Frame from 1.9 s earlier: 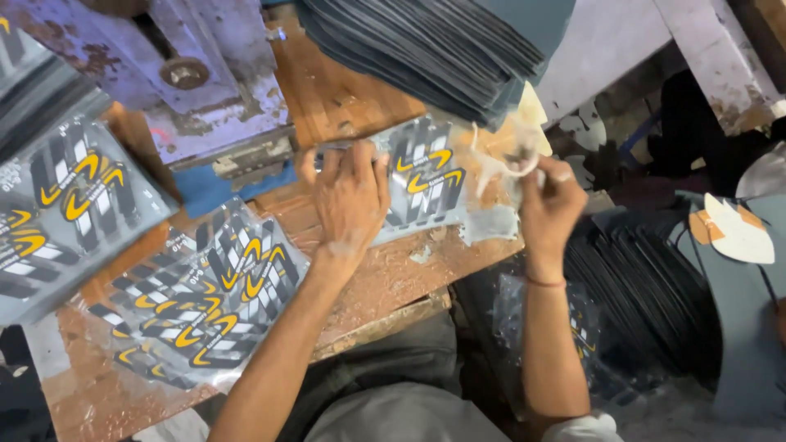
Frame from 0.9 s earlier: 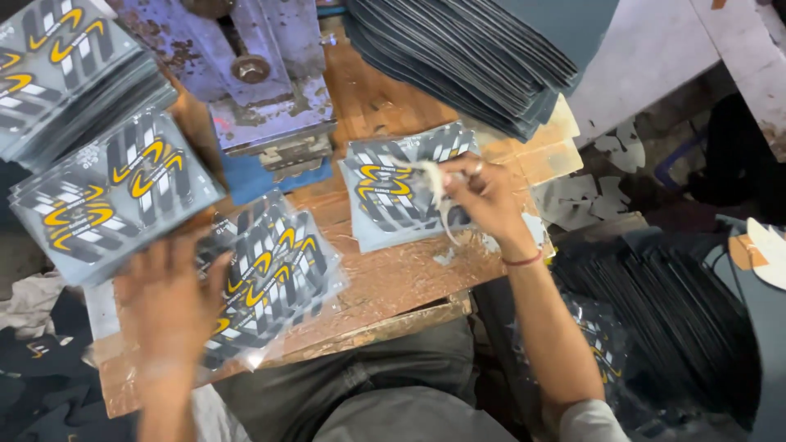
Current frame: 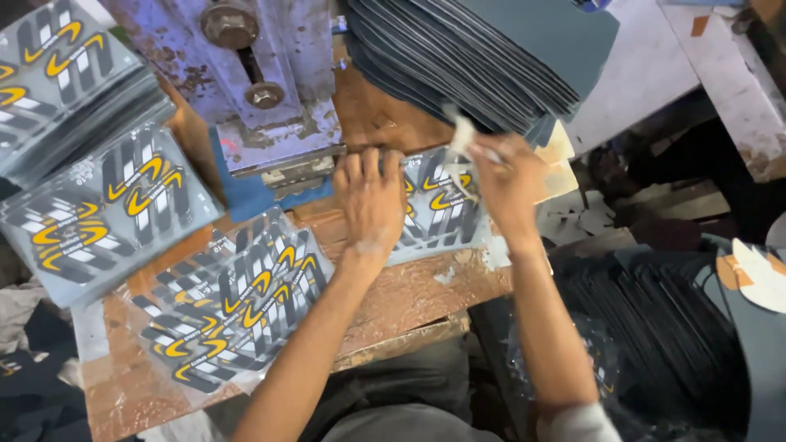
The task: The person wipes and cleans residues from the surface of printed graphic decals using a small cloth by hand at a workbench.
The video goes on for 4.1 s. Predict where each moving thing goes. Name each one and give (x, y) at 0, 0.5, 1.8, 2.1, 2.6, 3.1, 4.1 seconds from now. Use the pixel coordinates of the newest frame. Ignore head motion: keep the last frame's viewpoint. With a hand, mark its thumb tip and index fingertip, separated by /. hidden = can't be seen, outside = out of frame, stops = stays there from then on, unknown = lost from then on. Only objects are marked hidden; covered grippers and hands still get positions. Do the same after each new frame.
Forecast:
small white cloth: (462, 141) (458, 203) (461, 190) (415, 180) (481, 156) (451, 215) (502, 278)
yellow and grey decal sheet: hidden hidden (414, 202) (414, 202) (414, 202) (414, 202) (254, 330)
left hand: (402, 167)/(395, 155) (418, 169)/(398, 152) (387, 211)/(368, 166) (401, 175)/(391, 146) (403, 177)/(396, 158) (399, 183)/(400, 163) (229, 310)/(231, 294)
right hand: (470, 146)/(470, 137) (470, 227)/(464, 216) (478, 211)/(479, 197) (428, 205)/(417, 198) (484, 167)/(486, 157) (472, 234)/(464, 225) (514, 282)/(512, 270)

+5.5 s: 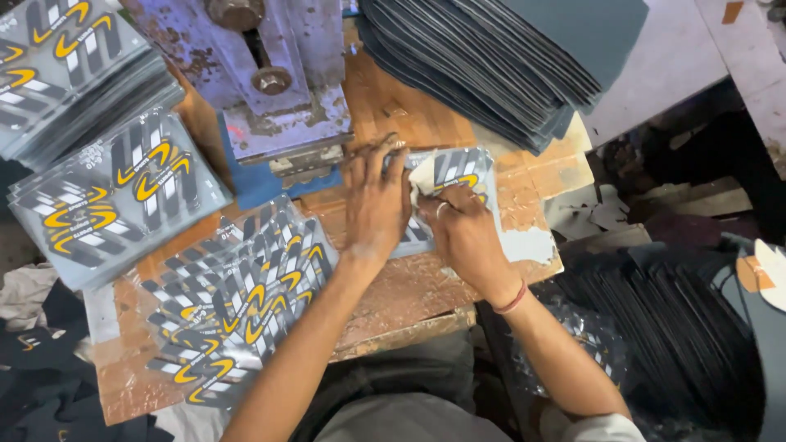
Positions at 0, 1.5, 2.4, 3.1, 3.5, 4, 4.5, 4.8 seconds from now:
small white cloth: (422, 178) (514, 266) (551, 270) (426, 168) (493, 157) (460, 230) (500, 245) (497, 248)
yellow and grey decal sheet: (424, 203) (429, 201) (255, 321) (245, 298) stops
left hand: (407, 174)/(403, 146) (409, 195)/(401, 180) (240, 283)/(240, 249) (411, 179)/(413, 143) (414, 170)/(407, 150) (416, 171)/(413, 149) (440, 185)/(418, 158) (440, 185)/(424, 160)
right hand: (435, 205)/(429, 202) (518, 271)/(516, 261) (558, 281)/(557, 271) (435, 191)/(437, 188) (499, 165)/(500, 154) (459, 259)/(460, 252) (511, 249)/(510, 242) (504, 252)/(504, 243)

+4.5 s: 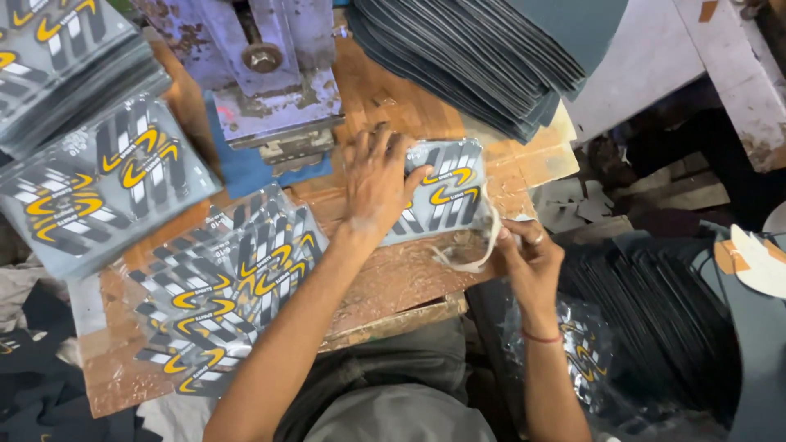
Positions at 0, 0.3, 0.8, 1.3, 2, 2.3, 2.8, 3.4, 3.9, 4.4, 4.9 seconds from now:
small white cloth: (490, 230) (488, 233) (491, 235) (488, 238) (486, 238) (489, 237) (516, 243) (416, 160) (544, 166) (458, 166) (467, 153)
yellow and grey decal sheet: (415, 192) (415, 192) (418, 192) (420, 189) (420, 185) (420, 187) (242, 293) (239, 272) stops
left hand: (431, 171)/(410, 143) (432, 171)/(415, 146) (420, 163)/(410, 151) (435, 162)/(425, 133) (445, 160)/(435, 135) (433, 165)/(442, 148) (259, 258)/(254, 218) (401, 169)/(394, 146) (399, 161)/(393, 142) (395, 140)/(389, 123) (409, 141)/(402, 130)
right hand: (501, 233)/(500, 227) (495, 236)/(495, 228) (497, 239)/(496, 230) (496, 242)/(495, 232) (496, 242)/(494, 233) (499, 243)/(498, 233) (525, 240)/(519, 235) (432, 187)/(424, 179) (551, 164)/(553, 155) (476, 184)/(471, 170) (474, 177)/(471, 167)

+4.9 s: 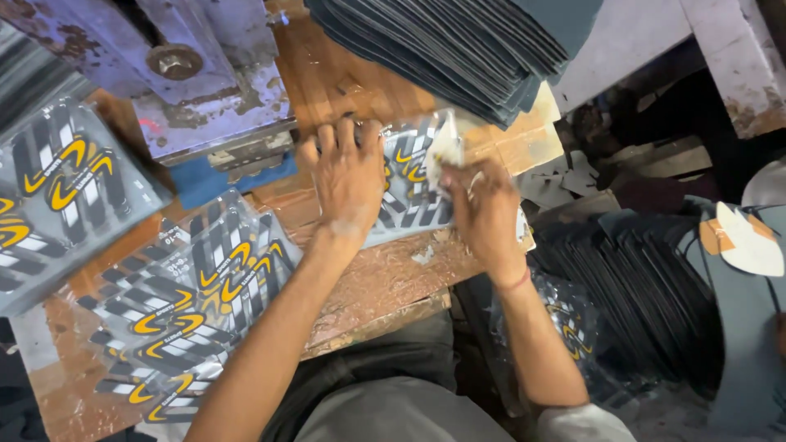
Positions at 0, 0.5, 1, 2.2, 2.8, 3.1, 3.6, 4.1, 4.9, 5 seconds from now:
small white cloth: (443, 153) (468, 244) (467, 212) (431, 203) (499, 273) (465, 213) (398, 156) (441, 187) (518, 242) (498, 227)
yellow and grey decal sheet: (393, 180) (387, 188) (161, 311) (161, 311) hidden hidden hidden hidden hidden hidden
yellow and grey decal sheet: hidden hidden (394, 190) (394, 190) (275, 258) (205, 282) (205, 282) (205, 282) hidden hidden
yellow and grey decal sheet: hidden hidden hidden hidden (395, 194) (395, 194) (395, 194) (395, 194) (209, 314) (172, 336)
left hand: (381, 141)/(372, 129) (376, 160)/(375, 145) (324, 230)/(300, 180) (380, 156)/(373, 134) (217, 231)/(213, 223) (336, 224)/(324, 179) (381, 157)/(375, 133) (377, 151)/(373, 133) (190, 254)/(186, 230) (263, 242)/(245, 197)
right hand: (453, 180)/(448, 169) (483, 258)/(480, 245) (481, 214)/(482, 201) (444, 227)/(439, 218) (511, 275)/(510, 265) (484, 224)/(485, 210) (409, 145)/(414, 143) (454, 204)/(449, 198) (526, 256)/(527, 245) (508, 233)/(510, 220)

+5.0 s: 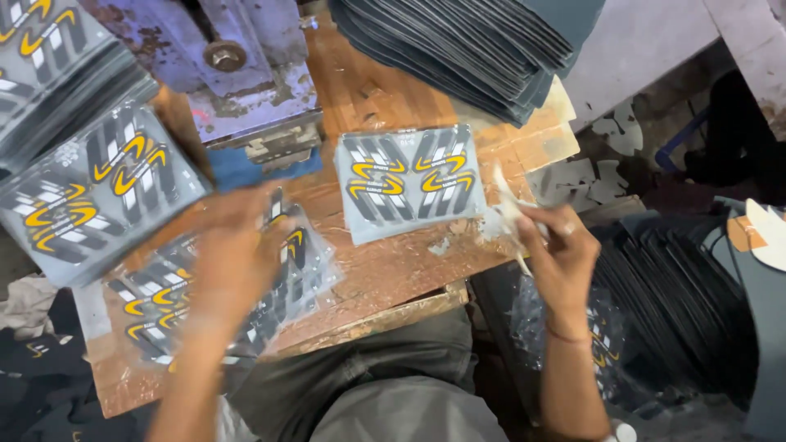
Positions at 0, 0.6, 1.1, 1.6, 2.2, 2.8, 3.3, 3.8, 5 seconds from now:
small white cloth: (508, 215) (415, 133) (442, 205) (497, 261) (408, 158) (476, 124) (444, 262) (463, 252) (539, 287)
yellow and grey decal sheet: (409, 180) (409, 180) (409, 180) (366, 228) (216, 253) stops
yellow and grey decal sheet: hidden hidden hidden (400, 177) (400, 177) (400, 177) (400, 177) (336, 202) (273, 312)
left hand: (288, 224)/(273, 183) (390, 152)/(384, 134) (397, 154)/(381, 133) (316, 209)/(313, 195) (388, 137)/(374, 109) (386, 146)/(383, 131) (393, 151)/(384, 144) (321, 189)/(314, 181) (228, 304)/(224, 294)
right hand: (519, 221)/(520, 208) (433, 127)/(431, 125) (455, 234)/(447, 226) (515, 270)/(516, 260) (414, 181)/(413, 180) (480, 148)/(481, 136) (461, 260)/(457, 247) (481, 257)/(479, 246) (556, 282)/(552, 271)

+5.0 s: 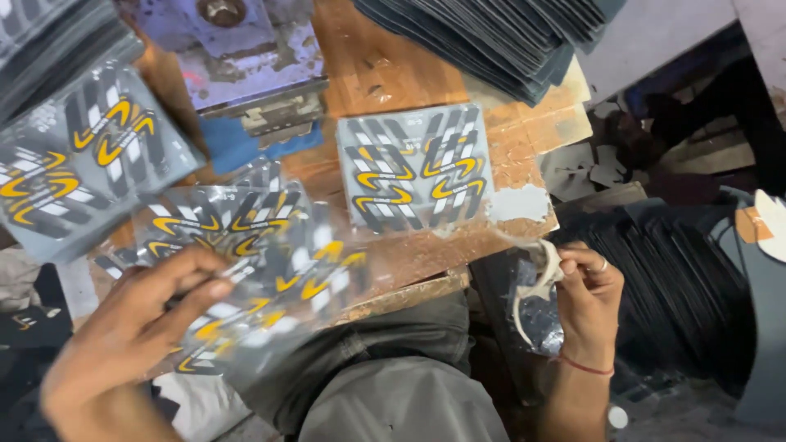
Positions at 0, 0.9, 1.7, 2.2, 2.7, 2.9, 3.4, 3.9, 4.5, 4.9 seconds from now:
small white cloth: (545, 270) (428, 111) (489, 152) (473, 140) (465, 198) (470, 212) (474, 208) (419, 132) (465, 123) (475, 207)
yellow and grey decal sheet: (273, 295) (218, 268) (218, 268) (218, 268) (218, 268) (218, 268) hidden hidden hidden hidden
yellow and grey decal sheet: (415, 172) (415, 172) (415, 172) (415, 172) (415, 172) (409, 162) (205, 262) stops
left hand: (225, 286)/(220, 276) (384, 154)/(388, 135) (400, 122)/(372, 96) (396, 108)/(367, 94) (398, 115)/(374, 95) (391, 127)/(365, 115) (316, 215)/(294, 182) (391, 131)/(380, 100) (391, 126)/(379, 107) (389, 130)/(381, 114)
right hand: (563, 265)/(560, 254) (419, 145)/(426, 141) (507, 149)/(510, 139) (481, 137)/(482, 123) (468, 221)/(464, 211) (479, 234)/(476, 223) (468, 237)/(471, 226) (414, 160)/(411, 150) (469, 162)/(462, 158) (480, 235)/(481, 223)

